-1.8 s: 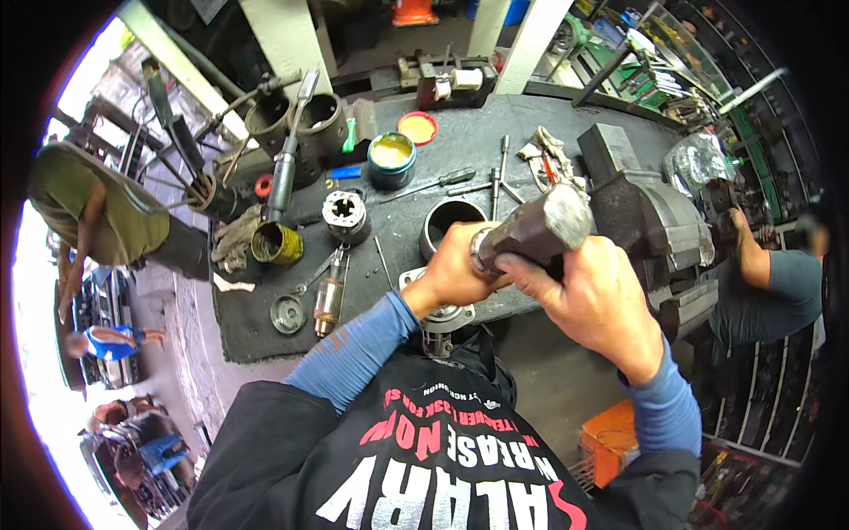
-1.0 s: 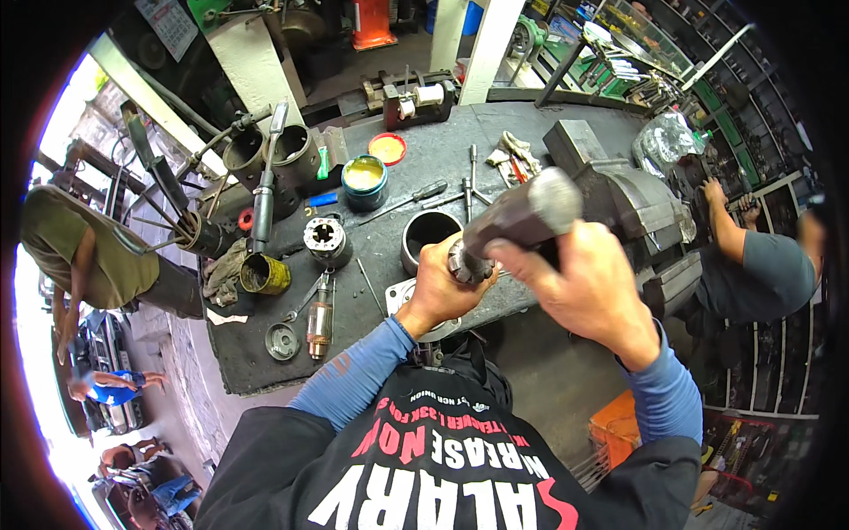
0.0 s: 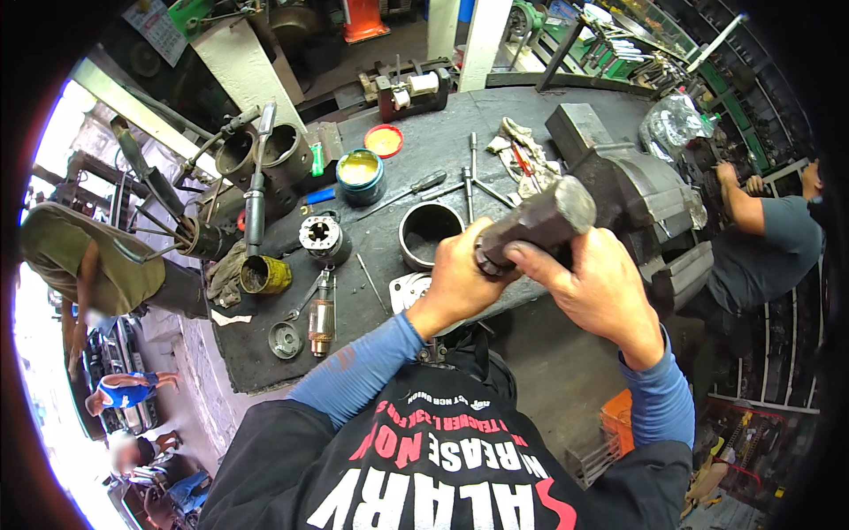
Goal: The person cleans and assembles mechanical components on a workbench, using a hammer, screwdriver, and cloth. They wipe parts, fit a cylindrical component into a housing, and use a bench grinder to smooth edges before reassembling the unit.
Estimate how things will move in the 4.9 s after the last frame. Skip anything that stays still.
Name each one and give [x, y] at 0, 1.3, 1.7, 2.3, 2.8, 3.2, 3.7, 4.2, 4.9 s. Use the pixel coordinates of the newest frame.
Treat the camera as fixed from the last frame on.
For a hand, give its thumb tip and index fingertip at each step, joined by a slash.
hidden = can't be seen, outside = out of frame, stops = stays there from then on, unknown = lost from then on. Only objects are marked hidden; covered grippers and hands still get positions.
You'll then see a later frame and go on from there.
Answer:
steel sledge hammer: [537, 223] [576, 238] [557, 239] [558, 238] [577, 310] [500, 346] hidden hidden hidden
red-handled impact screwdriver: [487, 258] [530, 268] [499, 269] [496, 274] [474, 266] [404, 266] [416, 259] [393, 264] [547, 248]
left hand: [527, 267]/[506, 234] [531, 281]/[518, 244] [512, 285]/[508, 256] [510, 290]/[508, 258] [509, 267]/[490, 263] [392, 241]/[385, 244] [358, 237]/[367, 247] [347, 234]/[360, 250] [445, 327]/[421, 305]
right hand: [518, 260]/[534, 237] [557, 265]/[563, 245] [533, 273]/[544, 248] [537, 279]/[551, 244] [570, 314]/[564, 316] [492, 367]/[498, 364] [440, 326]/[445, 315] [501, 334]/[506, 338] [535, 260]/[550, 264]

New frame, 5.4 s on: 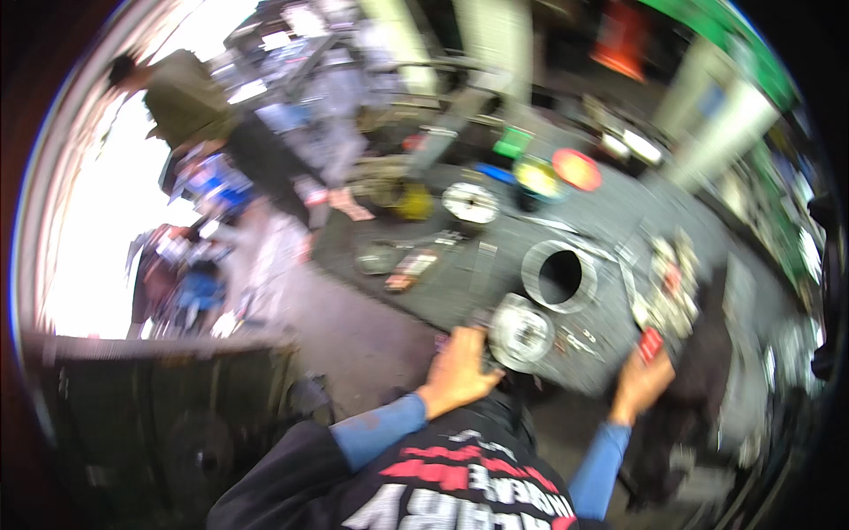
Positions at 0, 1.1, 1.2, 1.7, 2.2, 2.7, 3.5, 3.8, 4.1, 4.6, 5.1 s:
aluminium starter motor housing: [517, 334] [472, 301] [465, 305] [504, 292] [613, 277] [548, 315] [578, 282] [584, 266] stops
copper-wound motor armature: [415, 265] [415, 265] [415, 265] [415, 265] [415, 265] [415, 265] [415, 265] [415, 265] [415, 265] [415, 265] [425, 250]
left hand: [499, 371]/[482, 329] [481, 323]/[470, 307] [468, 314]/[468, 304] [490, 314]/[502, 299] [507, 241]/[533, 248] [502, 255]/[523, 262] [506, 289]/[510, 250] [543, 313]/[550, 243] [546, 314]/[554, 244] [464, 272]/[449, 247] [429, 271]/[414, 251]
right hand: [643, 350]/[657, 347] [518, 378]/[519, 381] [506, 383]/[509, 393] [543, 349]/[540, 345] [603, 345]/[599, 324] [601, 394]/[609, 357] [630, 317]/[635, 294] [631, 306]/[631, 270] [622, 314]/[647, 241] [663, 318]/[678, 301] [656, 302]/[663, 296]

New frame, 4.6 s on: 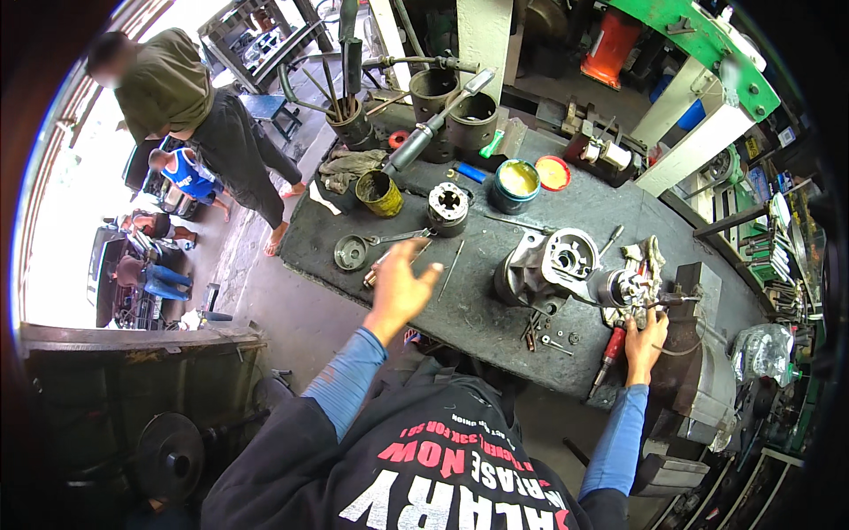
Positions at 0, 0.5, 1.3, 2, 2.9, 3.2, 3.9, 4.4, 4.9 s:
copper-wound motor armature: [387, 265] [400, 247] [426, 321] [565, 405] [576, 484] [577, 474] [594, 513] [580, 467] [556, 400]
dirty white rag: [639, 281] [646, 279] [680, 274] outside [616, 501] [583, 481] [583, 518] [611, 483] [580, 446]
left hand: [440, 270]/[425, 244] [402, 268]/[387, 248] [440, 319]/[449, 305] [556, 444]/[582, 408] [548, 497]/[572, 471] [598, 482]/[608, 472] [534, 466]/[565, 458] [583, 421]/[614, 396] [551, 362]/[593, 380]
right hand: [632, 319]/[648, 304] [626, 304]/[632, 298] [713, 271]/[718, 278] [636, 500]/[669, 484] [662, 493]/[652, 483] [600, 492]/[638, 490] outside/[625, 485] [598, 462]/[612, 435] [534, 410]/[622, 408]

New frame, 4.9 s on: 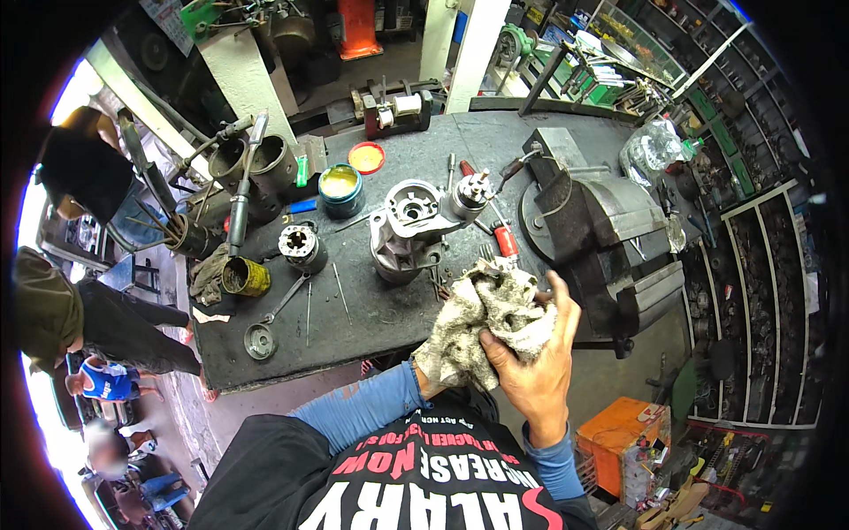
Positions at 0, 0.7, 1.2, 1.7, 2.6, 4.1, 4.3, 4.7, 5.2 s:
copper-wound motor armature: [488, 318] [430, 297] [345, 274] [361, 312] [320, 288] [387, 254] hidden hidden hidden
dirty white rag: [484, 322] [425, 311] [347, 302] [343, 295] [317, 327] [344, 314] [351, 288] [361, 302] [365, 316]
left hand: [460, 294]/[508, 280] [408, 251]/[430, 239] [316, 233]/[352, 223] [318, 251]/[338, 227] [276, 266]/[298, 241] [259, 296]/[280, 274] [278, 320]/[284, 274] [340, 285]/[322, 274] [336, 310]/[320, 281]
right hand: [479, 340]/[551, 280] [436, 333]/[462, 272] [364, 312]/[379, 240] [355, 236]/[352, 195] [380, 367]/[376, 295] [344, 295]/[343, 270] [346, 293]/[346, 267] [354, 289]/[355, 263] [359, 280]/[361, 254]

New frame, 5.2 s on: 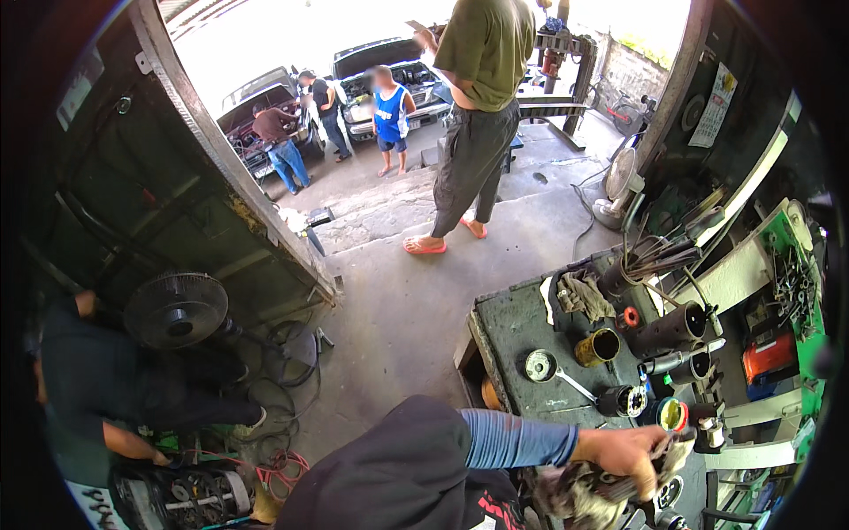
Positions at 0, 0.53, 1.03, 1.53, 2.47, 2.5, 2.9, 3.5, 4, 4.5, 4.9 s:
copper-wound motor armature: hidden hidden [627, 415] [610, 456] [608, 449] [608, 448] [613, 450] [624, 450] [631, 450] [618, 472] hidden
dirty white rag: [604, 486] [606, 487] [631, 501] [626, 435] [607, 462] [594, 472] [612, 511] [606, 447] [600, 478] [610, 448] [597, 463]
left hand: [645, 496]/[656, 475] [648, 490]/[666, 461] [648, 374]/[649, 380] [640, 421]/[646, 422] [644, 408]/[647, 426] [643, 404]/[645, 424] [652, 390]/[658, 414] [638, 412]/[643, 429] [655, 431]/[636, 433] [673, 376]/[674, 390] [628, 440]/[642, 422]
right hand: [614, 463]/[627, 455] [615, 463]/[619, 457] [643, 516]/[664, 506] [637, 442]/[628, 436] [604, 473]/[628, 450] [594, 481]/[616, 459] outside [605, 451]/[639, 443] [619, 469]/[634, 447] [613, 479]/[623, 456] [569, 449]/[589, 440]

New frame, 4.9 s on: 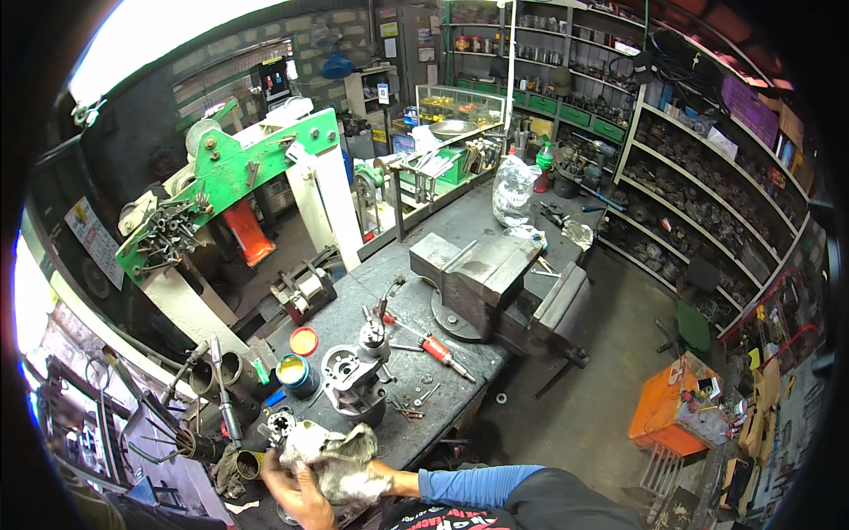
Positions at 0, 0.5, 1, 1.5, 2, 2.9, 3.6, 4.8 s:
copper-wound motor armature: hidden hidden hidden [349, 478] [339, 508] hidden hidden [324, 469]
dirty white rag: [336, 461] [304, 464] [292, 479] [313, 475] [349, 503] [324, 470] [351, 434] [344, 456]
left hand: [291, 461]/[277, 446] [285, 471]/[299, 449] [316, 466]/[320, 442] [302, 461]/[311, 440] [303, 473]/[327, 457] [329, 429]/[357, 424] [359, 410]/[380, 406] [292, 466]/[319, 443]
right hand: [337, 485]/[325, 466] [314, 498]/[296, 479] [302, 484]/[280, 462] [286, 474]/[260, 452] [287, 464]/[310, 462] [316, 473]/[292, 437] [343, 416]/[342, 385] [337, 473]/[329, 441]

